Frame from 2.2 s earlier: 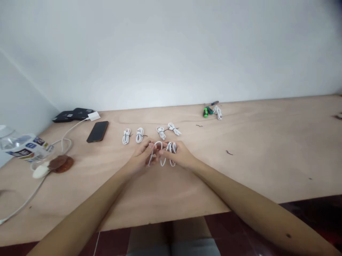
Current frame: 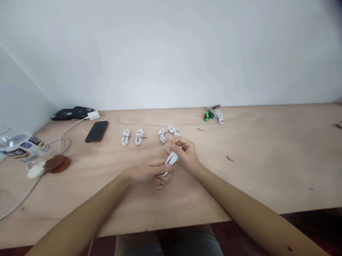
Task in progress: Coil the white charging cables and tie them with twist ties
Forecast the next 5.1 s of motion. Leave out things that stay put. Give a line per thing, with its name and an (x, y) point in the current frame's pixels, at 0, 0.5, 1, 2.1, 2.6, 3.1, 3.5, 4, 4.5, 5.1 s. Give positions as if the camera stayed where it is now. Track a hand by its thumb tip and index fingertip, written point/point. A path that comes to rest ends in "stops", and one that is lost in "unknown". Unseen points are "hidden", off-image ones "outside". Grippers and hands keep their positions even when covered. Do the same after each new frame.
white charging cable: (171, 161) (171, 158) (156, 138) (157, 137) (155, 138) (160, 141) (164, 143) (166, 145) (167, 148) (172, 148)
black twist tie: (166, 151) (166, 151) (166, 151) (167, 151) (167, 144) (166, 143) (159, 143) (159, 143) (161, 148) (165, 150)
left hand: (175, 166)/(167, 175) (174, 162)/(167, 173) (156, 142)/(153, 152) (159, 140)/(159, 150) (157, 141)/(158, 150) (161, 145)/(161, 153) (163, 147)/(163, 156) (165, 151)/(164, 160) (167, 153)/(167, 164) (164, 153)/(169, 151)
right hand: (170, 145)/(171, 151) (169, 147)/(180, 160) (172, 147)/(171, 150) (166, 152)/(163, 155) (170, 145)/(168, 145) (169, 144)/(166, 142) (168, 147)/(165, 145) (166, 153)/(164, 148) (165, 155)/(163, 152) (167, 153)/(165, 149)

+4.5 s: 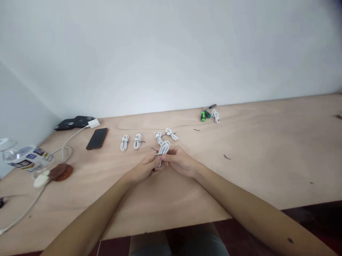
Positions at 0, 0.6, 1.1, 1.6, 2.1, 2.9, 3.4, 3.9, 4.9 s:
white charging cable: (163, 151) (167, 151) (165, 157) (164, 152) (166, 147) (162, 154) (164, 152) (147, 135) (148, 137)
white charging cable: (158, 137) (158, 137) (158, 137) (158, 137) (158, 137) (158, 137) (158, 137) (159, 142) (161, 149)
black twist tie: (157, 151) (162, 154) (161, 151) (161, 152) (163, 148) (160, 150) (163, 151) (157, 145) (149, 137)
left hand: (162, 157)/(164, 167) (160, 157)/(166, 154) (162, 154)/(161, 153) (159, 153)/(161, 154) (157, 150)/(156, 151) (160, 152)/(160, 151) (160, 153)/(162, 153) (164, 163)/(156, 168) (154, 149)/(153, 149)
right hand: (160, 158)/(159, 155) (162, 156)/(161, 152) (164, 155)/(160, 154) (162, 156)/(164, 155) (164, 151)/(164, 148) (162, 154)/(160, 152) (165, 152)/(160, 151) (147, 137)/(147, 131) (154, 141)/(156, 140)

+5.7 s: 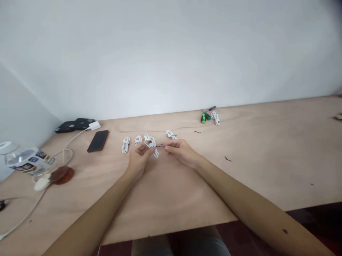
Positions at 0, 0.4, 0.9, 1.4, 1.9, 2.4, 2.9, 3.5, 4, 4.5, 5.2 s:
white charging cable: (152, 146) (160, 156) (156, 151) (160, 156) (158, 154) (156, 150) (158, 152) (164, 157) (158, 149) stops
black twist tie: (160, 146) (164, 155) (161, 152) (164, 155) (162, 154) (162, 149) (165, 150) (170, 139) hidden hidden hidden
left hand: (156, 149)/(154, 146) (162, 159)/(165, 153) (159, 153)/(158, 149) (162, 158)/(165, 151) (160, 156)/(160, 151) (159, 153)/(158, 149) (161, 154)/(163, 148) (163, 159)/(164, 151) (158, 150)/(157, 145) (157, 150)/(156, 147) (154, 148)/(154, 144)
right hand: (165, 148)/(164, 147) (168, 152)/(167, 153) (167, 158)/(162, 150) (167, 155)/(162, 145) (166, 150)/(163, 143) (164, 149)/(166, 149) (165, 149)/(166, 150) (176, 136)/(178, 137) (160, 155)/(160, 154) (160, 154)/(163, 145) unknown

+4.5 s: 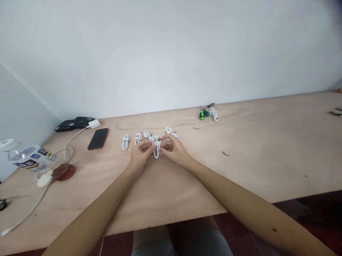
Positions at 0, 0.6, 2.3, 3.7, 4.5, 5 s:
white charging cable: (157, 146) (156, 146) (159, 172) (156, 185) (163, 175) (163, 167)
left hand: (157, 146)/(155, 143) (154, 143)/(153, 140) (82, 182)/(85, 179) (167, 205)/(170, 204) (140, 183)/(141, 176) (154, 182)/(161, 181)

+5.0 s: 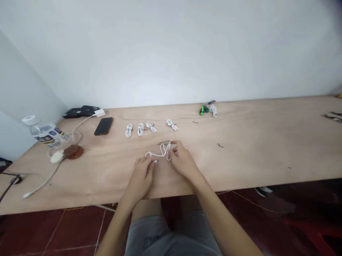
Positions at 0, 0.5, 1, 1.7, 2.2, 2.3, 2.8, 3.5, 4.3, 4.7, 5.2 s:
white charging cable: (162, 151) (160, 158) (158, 158) (155, 163) (157, 153) (153, 146) (152, 127) (154, 127) (162, 132) (157, 128) (160, 130)
black twist tie: (164, 142) (164, 142) (164, 142) (164, 142) (164, 142) (164, 142) (164, 142) (163, 131) (166, 138) (163, 137) (162, 135)
left hand: (154, 163)/(160, 162) (152, 164)/(160, 163) (152, 157)/(155, 158) (151, 163)/(160, 159) (152, 155)/(153, 157) (154, 148)/(155, 152) (152, 129)/(152, 138) (154, 130)/(157, 137) (162, 136)/(162, 144) (157, 131)/(157, 139) (158, 134)/(159, 139)
right hand: (171, 149)/(169, 147) (162, 150)/(166, 152) (160, 155)/(160, 144) (158, 165)/(155, 159) (155, 151)/(155, 157) (154, 143)/(157, 148) (166, 134)/(165, 136) (165, 130)/(165, 134) (163, 130)/(163, 135) (164, 129)/(161, 133) (164, 129)/(163, 134)

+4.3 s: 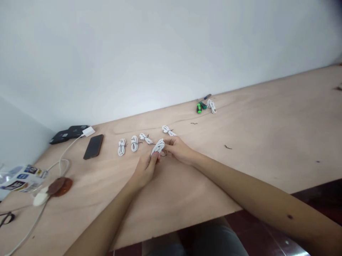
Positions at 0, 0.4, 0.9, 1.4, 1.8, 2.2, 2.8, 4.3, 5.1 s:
white charging cable: (158, 148) (150, 144) (155, 146) (155, 145) (156, 149) (160, 146) (155, 150) (161, 145) (161, 149)
black twist tie: (164, 153) (160, 152) (157, 152) (148, 150) (150, 150) (156, 148) (153, 155) (157, 150) (158, 151)
left hand: (157, 153)/(160, 162) (151, 148)/(154, 156) (153, 151)/(155, 155) (154, 151)/(156, 160) (156, 150)/(158, 161) (157, 152)/(154, 145) (153, 150)/(153, 156) (156, 153)/(157, 151) (156, 154)/(159, 152)

